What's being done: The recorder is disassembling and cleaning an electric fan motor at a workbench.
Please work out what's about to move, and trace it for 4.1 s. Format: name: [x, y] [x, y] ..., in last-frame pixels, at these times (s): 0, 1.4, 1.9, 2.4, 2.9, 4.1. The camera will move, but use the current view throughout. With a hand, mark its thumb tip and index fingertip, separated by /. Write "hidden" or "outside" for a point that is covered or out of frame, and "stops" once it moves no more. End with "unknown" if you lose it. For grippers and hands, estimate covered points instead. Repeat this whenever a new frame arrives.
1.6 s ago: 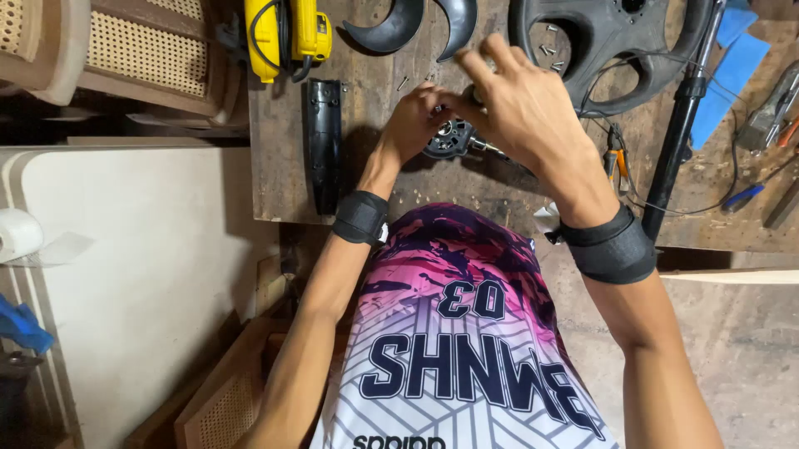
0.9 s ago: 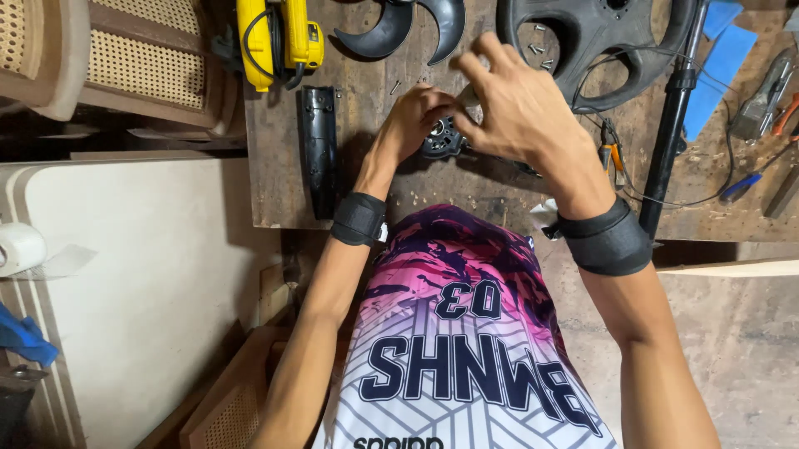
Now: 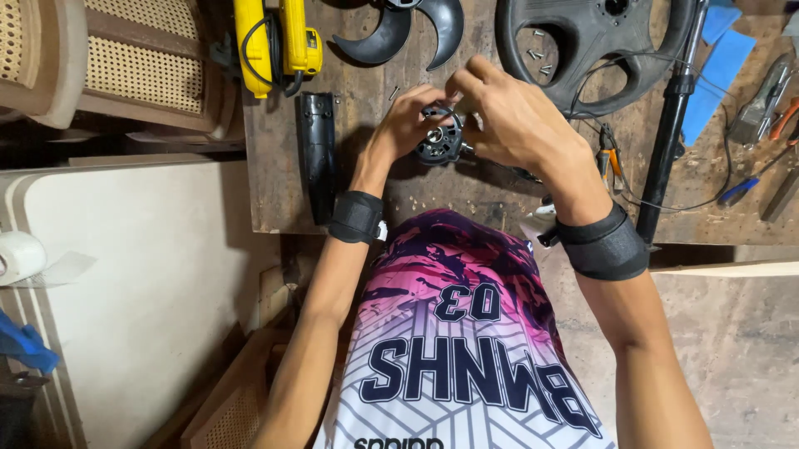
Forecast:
screwdriver with pale handle: [457, 106] [476, 102] [488, 130] [479, 156] [470, 155] [459, 149]
small metal screw: hidden hidden [413, 134] [369, 141] hidden [336, 104]
left hand: [454, 120]/[454, 96] [437, 122]/[437, 113] [412, 130]/[406, 126] [372, 138]/[365, 133] [361, 131]/[357, 125] [427, 158]/[421, 147]
right hand: [468, 127]/[454, 92] [464, 106]/[469, 73] [490, 147]/[494, 121] [468, 169]/[479, 151] [461, 170]/[463, 151] [455, 163]/[462, 145]

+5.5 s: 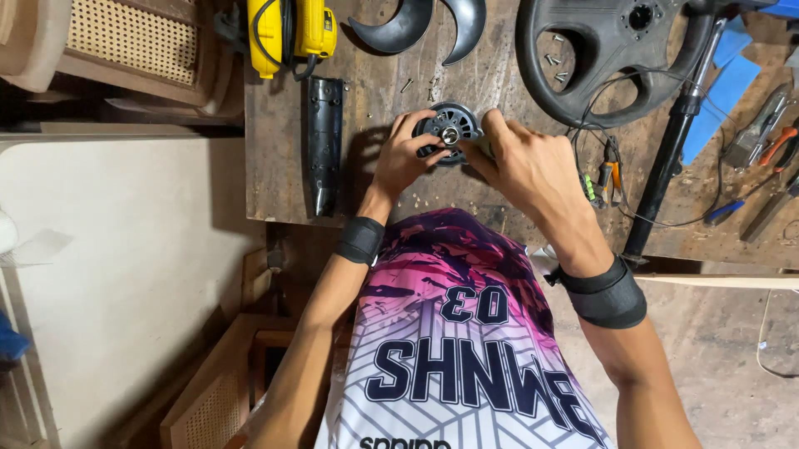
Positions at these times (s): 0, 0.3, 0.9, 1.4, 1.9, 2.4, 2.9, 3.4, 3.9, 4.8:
black fan motor housing with wired neck: [476, 137] [467, 140] [465, 147] [467, 147] [469, 149] [471, 153] [469, 149] [473, 156] [483, 155] [485, 159]
round black vented motor cover: [449, 133] [447, 133] [446, 140] [446, 140] [453, 138] [459, 140] [463, 132] [467, 140] [472, 137] [474, 143]
left hand: [446, 155]/[438, 143] [444, 155]/[439, 144] [445, 157]/[438, 143] [444, 154]/[437, 141] [450, 150]/[439, 139] [450, 151]/[449, 134] [459, 143]/[458, 128] stops
right hand: [461, 149]/[497, 138] [458, 162]/[485, 141] [460, 159]/[482, 140] [468, 156]/[479, 129] [469, 143]/[480, 110] [479, 159]/[475, 122] [478, 134]/[495, 124] [490, 159]/[492, 135] [499, 161]/[488, 134] [495, 169]/[492, 136]

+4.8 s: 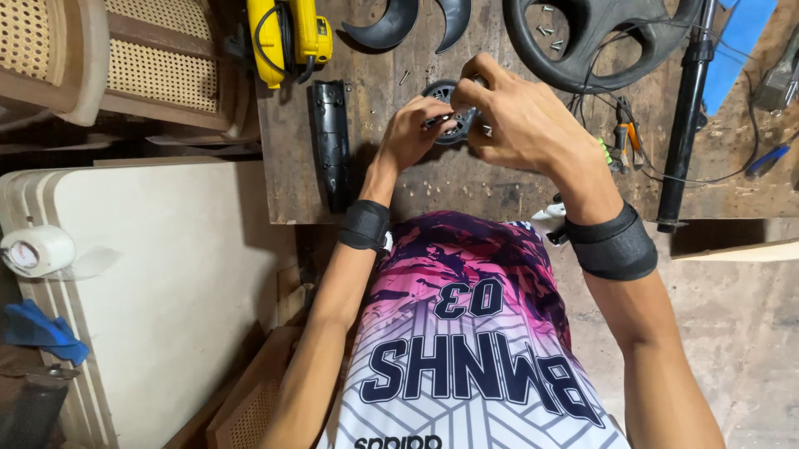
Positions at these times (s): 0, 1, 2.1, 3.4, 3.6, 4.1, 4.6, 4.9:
black fan motor housing with wired neck: [462, 126] [456, 131] [485, 116] [505, 102] [506, 105] [503, 102] [467, 109] [463, 111]
round black vented motor cover: [447, 111] [441, 112] [449, 110] [471, 88] [476, 90] [473, 92] [457, 81] [451, 81]
screwdriver with pale handle: [471, 110] [462, 123] [511, 116] [508, 150] [491, 155] [492, 139] stops
left hand: [453, 124]/[449, 109] [446, 130]/[434, 123] [364, 100]/[366, 100] [445, 148]/[431, 76] [448, 146]/[433, 76] [456, 143]/[425, 79] [455, 144]/[427, 94] [458, 144]/[426, 94]
right hand: [474, 135]/[464, 101] [468, 136]/[455, 112] [511, 134]/[508, 107] [500, 170]/[500, 153] [506, 182]/[498, 154] [492, 144]/[496, 130] [447, 155]/[462, 73] [447, 152]/[459, 78]

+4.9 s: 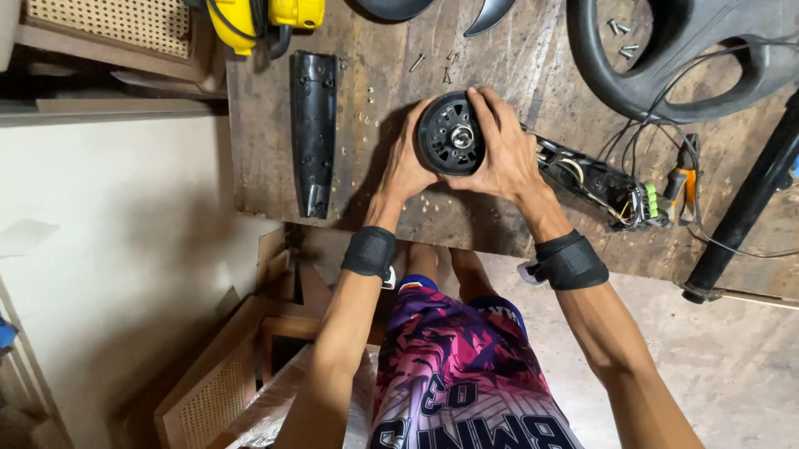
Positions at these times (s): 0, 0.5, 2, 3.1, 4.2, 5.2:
black fan motor housing with wired neck: [472, 141] [471, 141] [507, 142] stops
round black vented motor cover: [453, 135] [450, 138] [467, 228] [382, 161] [374, 158] [365, 139]
left hand: [461, 168]/[430, 97] [462, 167]/[427, 98] [435, 220]/[443, 193] [366, 130]/[358, 116] [357, 149]/[353, 142] [409, 159]/[389, 128]
right hand: [444, 180]/[475, 89] [446, 181]/[467, 94] [474, 251]/[462, 204] [462, 194]/[473, 198] stops

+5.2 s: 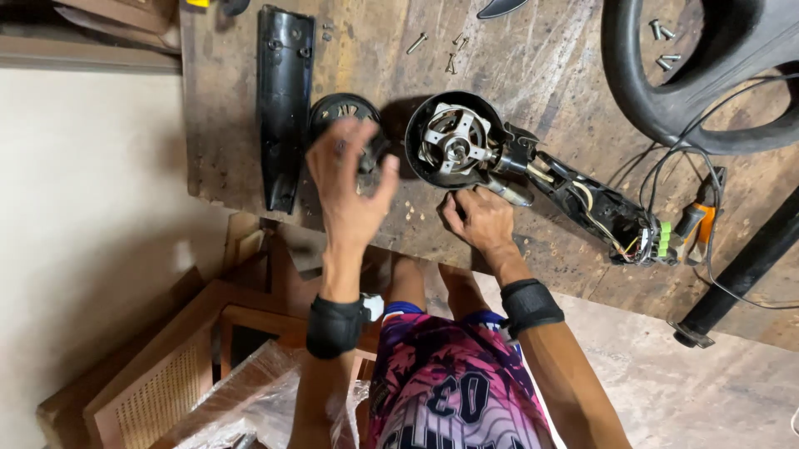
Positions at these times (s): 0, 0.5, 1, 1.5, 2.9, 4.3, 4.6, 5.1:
black fan motor housing with wired neck: [507, 152] [508, 151] [510, 150] [509, 153] [487, 154] [477, 148] [490, 143] [511, 144]
left hand: [391, 162]/[371, 126] [469, 161]/[458, 122] [467, 158]/[458, 123] [468, 161]/[457, 127] [436, 174]/[411, 75] [453, 174]/[413, 109] [471, 163]/[420, 122] [523, 140]/[418, 81]
right hand: [448, 197]/[460, 205] [451, 198]/[461, 202] [453, 196]/[462, 200] [452, 198]/[461, 203] [432, 158]/[460, 131] [510, 94]/[517, 97] [532, 128]/[541, 106] [519, 210]/[533, 176]

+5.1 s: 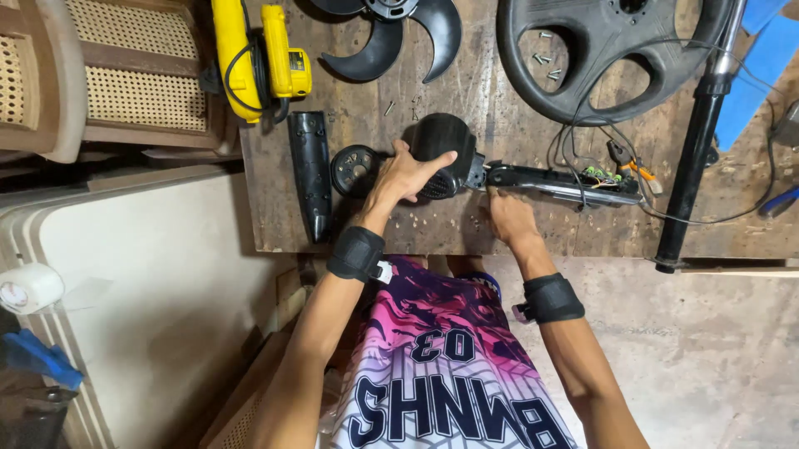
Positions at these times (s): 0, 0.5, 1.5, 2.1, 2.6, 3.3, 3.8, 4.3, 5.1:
black fan motor housing with wired neck: [464, 166] [470, 156] [463, 150] [463, 148] [453, 150] [454, 161] [451, 141] [461, 143] [463, 157]
screwdriver with pale handle: [473, 187] [473, 187] [540, 195] [467, 156] [437, 153] [430, 157] [436, 142] [452, 133] [473, 142]
left hand: [454, 155]/[394, 144] [457, 146]/[395, 133] [449, 107]/[429, 122] [449, 98]/[431, 126] [431, 114]/[427, 128] [428, 106]/[426, 127] [436, 155]/[408, 93] [451, 149]/[423, 96] [442, 179]/[434, 116]
right hand: [489, 209]/[490, 184] [499, 190]/[494, 178] [545, 204]/[568, 179] [476, 167]/[497, 136] [432, 164]/[431, 138] [417, 162]/[440, 146] [424, 157]/[438, 143] [443, 135]/[461, 119] [478, 133]/[503, 117]

